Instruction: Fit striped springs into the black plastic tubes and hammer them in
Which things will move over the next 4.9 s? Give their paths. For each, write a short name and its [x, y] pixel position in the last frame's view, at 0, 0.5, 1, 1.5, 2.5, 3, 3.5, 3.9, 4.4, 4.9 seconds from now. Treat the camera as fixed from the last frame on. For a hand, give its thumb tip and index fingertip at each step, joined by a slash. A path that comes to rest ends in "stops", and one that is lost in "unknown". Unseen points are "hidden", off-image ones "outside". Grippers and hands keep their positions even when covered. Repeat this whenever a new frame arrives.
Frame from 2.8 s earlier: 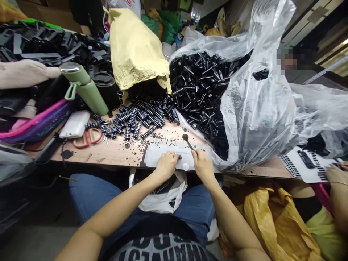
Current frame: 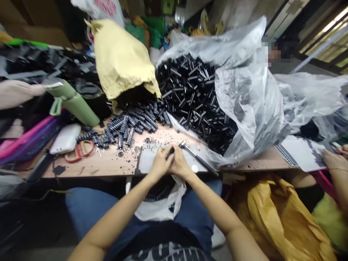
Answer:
small hammer: [197, 157] [192, 151] [183, 161] [163, 169] [189, 149] [191, 151] [194, 155] stops
striped spring: hidden hidden hidden hidden hidden hidden [161, 151] [154, 143] [150, 146] [158, 154]
black plastic tube: hidden hidden hidden hidden hidden hidden hidden [164, 141] [164, 147] [165, 149]
left hand: [173, 155]/[173, 147] [166, 158]/[172, 154] [165, 160]/[171, 154] [173, 169]/[170, 154] [170, 180]/[177, 173] [163, 153]/[166, 141] [164, 150]/[163, 143] [164, 142]/[160, 142] [156, 139]/[157, 141] [162, 155]/[163, 149]
right hand: [166, 166]/[170, 145] [192, 155]/[196, 153] [186, 165]/[187, 168] [166, 171]/[169, 173] [181, 140]/[184, 139] [167, 132]/[168, 137] [205, 129]/[205, 129] [165, 135]/[162, 136] [159, 160]/[162, 133] [168, 146]/[163, 145]

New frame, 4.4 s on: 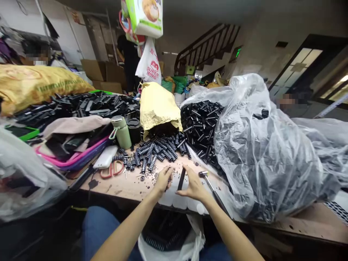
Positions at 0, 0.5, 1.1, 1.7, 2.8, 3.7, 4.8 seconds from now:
small hammer: [213, 191] [213, 191] [213, 191] [213, 191] [181, 195] [212, 190] [212, 190]
striped spring: [169, 176] [177, 186] [174, 191] [180, 188] [180, 189] hidden hidden
black plastic tube: [182, 179] [184, 181] [180, 190] [182, 186] [183, 188] hidden hidden
striped spring: hidden hidden hidden hidden hidden [174, 162] [172, 179]
left hand: [176, 170]/[176, 172] [181, 187]/[182, 181] [180, 175]/[181, 178] [184, 188]/[184, 179] [183, 200]/[186, 189] [178, 161]/[178, 160] [176, 166]/[178, 168]
right hand: [176, 193]/[181, 165] [187, 179]/[181, 177] [175, 210]/[181, 174] [174, 202]/[181, 177] [186, 204]/[184, 207] [191, 148]/[190, 148] [177, 193]/[183, 160]

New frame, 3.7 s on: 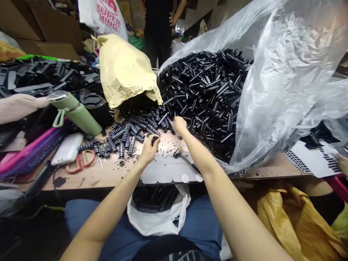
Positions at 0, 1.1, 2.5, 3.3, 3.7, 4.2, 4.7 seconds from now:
small hammer: [189, 162] [189, 162] [189, 162] [189, 162] [190, 161] [157, 181] [188, 157]
striped spring: [154, 140] [152, 159] [160, 166] [167, 163] [167, 164] [167, 163] hidden
black plastic tube: hidden [164, 154] [164, 167] [169, 161] [169, 162] [169, 162] hidden
left hand: [159, 138]/[159, 137] [155, 145]/[159, 145] [161, 150]/[164, 152] [171, 164]/[170, 154] [164, 166]/[170, 161] [173, 175]/[173, 160] [169, 142]/[166, 138]
right hand: [175, 121]/[174, 120] [159, 172]/[162, 136] [160, 189]/[165, 148] [163, 173]/[169, 152] [195, 167]/[194, 168] [169, 184]/[169, 184] [192, 161]/[193, 163]

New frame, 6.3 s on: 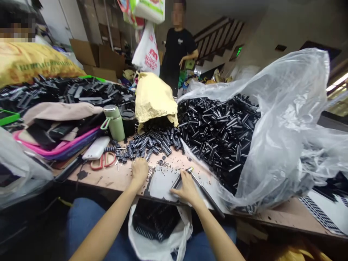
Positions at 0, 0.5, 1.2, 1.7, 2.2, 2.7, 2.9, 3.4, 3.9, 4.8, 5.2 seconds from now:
small hammer: [204, 191] [204, 191] [204, 191] [204, 191] [200, 178] [193, 175] [192, 173] [199, 180] [173, 187] hidden hidden
striped spring: hidden [163, 169] [167, 182] [173, 179] [173, 177] [174, 181] [174, 179] [175, 183] [174, 181] hidden hidden
black plastic tube: [177, 183] [176, 178] [172, 181] [175, 178] [174, 175] [176, 179] [175, 177] [177, 181] [177, 181] hidden hidden
left hand: [146, 161]/[145, 160] [167, 168]/[168, 166] [173, 165]/[173, 170] [176, 179]/[177, 170] [171, 178]/[174, 172] [173, 181]/[175, 175] [172, 179]/[173, 171] [171, 184]/[177, 179] [177, 194]/[180, 180] [181, 214]/[186, 202] [166, 165]/[170, 157]
right hand: [172, 189]/[180, 170] [170, 190]/[180, 166] [166, 199]/[174, 165] [169, 188]/[175, 168] [195, 182]/[194, 184] [191, 181]/[191, 188] [188, 180]/[188, 184] [196, 187]/[196, 193] [172, 197]/[174, 199] [176, 160]/[178, 161] unknown

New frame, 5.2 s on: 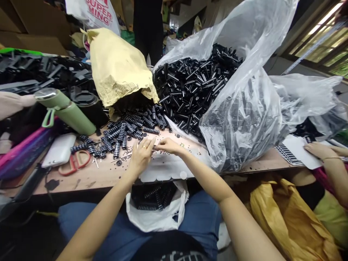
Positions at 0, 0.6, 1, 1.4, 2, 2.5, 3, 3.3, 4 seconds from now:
small hammer: hidden [192, 167] [192, 167] [192, 167] [192, 167] [189, 158] [177, 165] [172, 162] [196, 163]
striped spring: hidden [149, 146] [152, 153] [154, 159] [157, 169] [167, 162] [162, 165] [169, 165] hidden
black plastic tube: hidden [166, 137] [161, 156] [159, 167] [160, 167] [169, 160] [162, 163] [171, 164] hidden
left hand: [152, 150]/[155, 140] [158, 146]/[156, 144] [159, 150]/[156, 150] unknown

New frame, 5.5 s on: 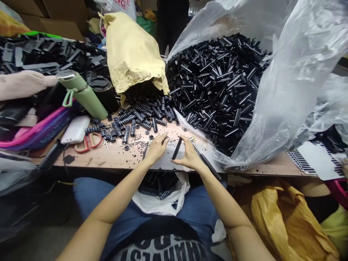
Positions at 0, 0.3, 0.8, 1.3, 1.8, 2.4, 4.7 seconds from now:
small hammer: [204, 159] [204, 159] [204, 159] [204, 159] [204, 159] [202, 158] [193, 163]
black plastic tube: [177, 149] [181, 155] [181, 157] [176, 153] [170, 155] [177, 151] hidden
striped spring: [165, 140] [163, 144] [173, 144] [165, 152] [166, 156] [176, 153] hidden
left hand: [168, 141]/[168, 134] [159, 152]/[160, 147] [170, 146]/[177, 142] [169, 138]/[172, 137] [172, 140]/[172, 145] [173, 157]/[178, 151] [135, 155]/[132, 151]
right hand: [173, 162]/[180, 137] [177, 166]/[183, 143] [178, 167]/[184, 144] [170, 168]/[179, 138] [165, 169]/[170, 140] [187, 158]/[193, 149] [150, 190]/[149, 179]

